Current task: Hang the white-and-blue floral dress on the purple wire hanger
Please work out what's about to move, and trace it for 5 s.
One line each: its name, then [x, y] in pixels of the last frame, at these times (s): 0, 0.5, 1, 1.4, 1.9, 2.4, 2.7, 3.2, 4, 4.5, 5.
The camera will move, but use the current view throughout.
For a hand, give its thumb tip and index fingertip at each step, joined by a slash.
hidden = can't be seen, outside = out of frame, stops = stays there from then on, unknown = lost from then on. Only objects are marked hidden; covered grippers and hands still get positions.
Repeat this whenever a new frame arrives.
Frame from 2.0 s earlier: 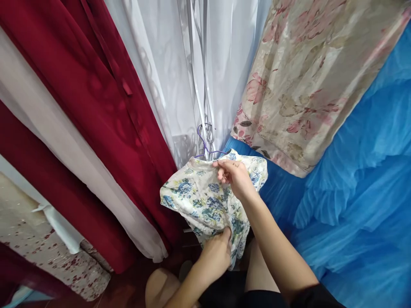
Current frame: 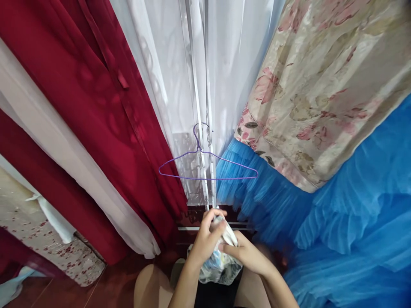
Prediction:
white-and-blue floral dress: [222, 257] [240, 210] [209, 214] [205, 208] [201, 257] [189, 260] [190, 249] [205, 222] [202, 211] [213, 212] [212, 207]
purple wire hanger: [205, 164] [205, 164] [205, 164] [195, 162] [155, 216] [193, 220] [210, 193] [213, 150] [211, 160] stops
left hand: [225, 221]/[225, 219] [209, 216]/[213, 220] [148, 189]/[157, 185] [169, 164]/[167, 161] [167, 177]/[169, 180] [231, 201]/[232, 195] [247, 193]/[254, 185] [249, 155]/[258, 148] [195, 242]/[196, 232] [204, 242]/[200, 233] [225, 251]/[234, 239]
right hand: [219, 249]/[218, 248] [253, 155]/[252, 155] [231, 168]/[224, 165] [240, 174]/[248, 179] [222, 208]/[208, 207] [243, 191]/[238, 190] [260, 199]/[265, 209] [269, 169]/[264, 176] [209, 222]/[210, 229] [215, 233]/[218, 243] [226, 163]/[223, 170]

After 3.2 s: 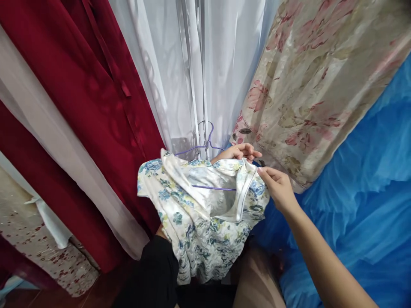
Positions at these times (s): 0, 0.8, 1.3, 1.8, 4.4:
white-and-blue floral dress: [202, 222] [200, 213] [210, 214] [209, 208] [198, 225]
purple wire hanger: [209, 154] [208, 163] stops
left hand: [242, 158]/[251, 152] [193, 244]/[195, 234] [202, 243]/[198, 235] [223, 252]/[231, 240] [161, 188]/[160, 190]
right hand: [260, 171]/[257, 178] [207, 223]/[208, 231] [213, 234]/[215, 244] [221, 166]/[219, 172] unknown

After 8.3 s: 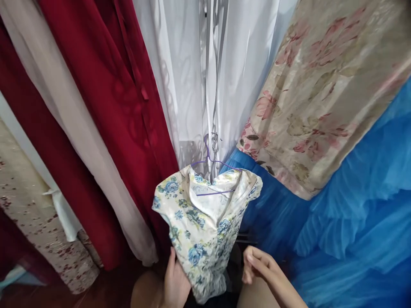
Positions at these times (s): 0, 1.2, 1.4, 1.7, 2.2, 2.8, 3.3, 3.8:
white-and-blue floral dress: [205, 231] [210, 216] [213, 217] [210, 219] [211, 219] [240, 264] [225, 221] [202, 220]
left hand: [178, 246]/[193, 242] [214, 253]/[221, 253] [208, 226]/[212, 219] [199, 172]/[202, 174] [177, 203]/[176, 205] [236, 243]/[240, 244] [207, 224]/[206, 228] [158, 186]/[159, 183]
right hand: [246, 251]/[244, 262] [208, 169]/[207, 178] [208, 178]/[206, 188] [209, 192]/[213, 203] [219, 220]/[225, 236] [237, 241]/[237, 245] [237, 168]/[238, 168] [232, 173]/[225, 167]

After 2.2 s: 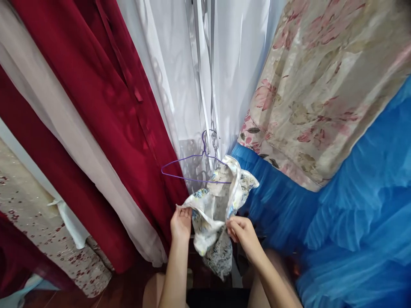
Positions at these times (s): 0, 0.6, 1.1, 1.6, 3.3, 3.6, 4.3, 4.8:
white-and-blue floral dress: [217, 218] [249, 263] [230, 220] [207, 220] [223, 219] [214, 222] [222, 217] [227, 209]
purple wire hanger: [203, 167] [203, 167] [203, 167] [203, 167] hidden [209, 163] [229, 157] [229, 157]
left hand: [181, 204]/[181, 206] [244, 242]/[248, 242] [212, 224]/[212, 228] [160, 189]/[161, 186] unknown
right hand: [225, 219]/[232, 235] [244, 240]/[245, 244] [239, 164]/[240, 164] [235, 170]/[227, 164] [281, 173]/[275, 177] [269, 190]/[260, 194] [228, 232]/[231, 245] [234, 237]/[239, 249]

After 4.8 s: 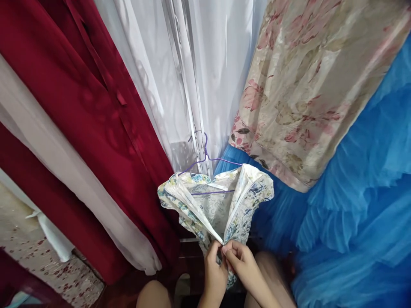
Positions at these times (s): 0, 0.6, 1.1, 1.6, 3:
white-and-blue floral dress: [217, 216] [214, 216] [211, 224] [226, 217] [190, 231]
left hand: [226, 255]/[227, 248] [225, 264]/[228, 265] [196, 175]/[200, 177] unknown
right hand: [222, 246]/[228, 259] [209, 170]/[207, 177] [214, 188]/[218, 197] [241, 224]/[241, 234] [230, 191]/[219, 186]

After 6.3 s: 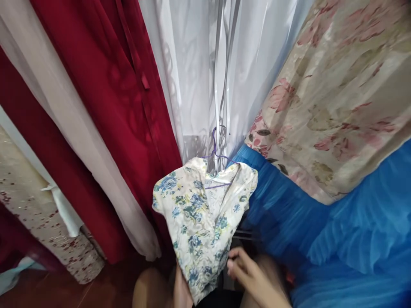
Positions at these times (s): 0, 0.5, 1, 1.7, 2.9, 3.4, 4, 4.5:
white-and-blue floral dress: hidden [201, 218] [205, 215] [209, 217] [227, 222] [245, 248] [257, 224] [217, 216]
right hand: [230, 262]/[227, 261] [212, 242]/[217, 254] [209, 257]/[214, 268] [212, 173]/[212, 180] [230, 242]/[234, 250] unknown

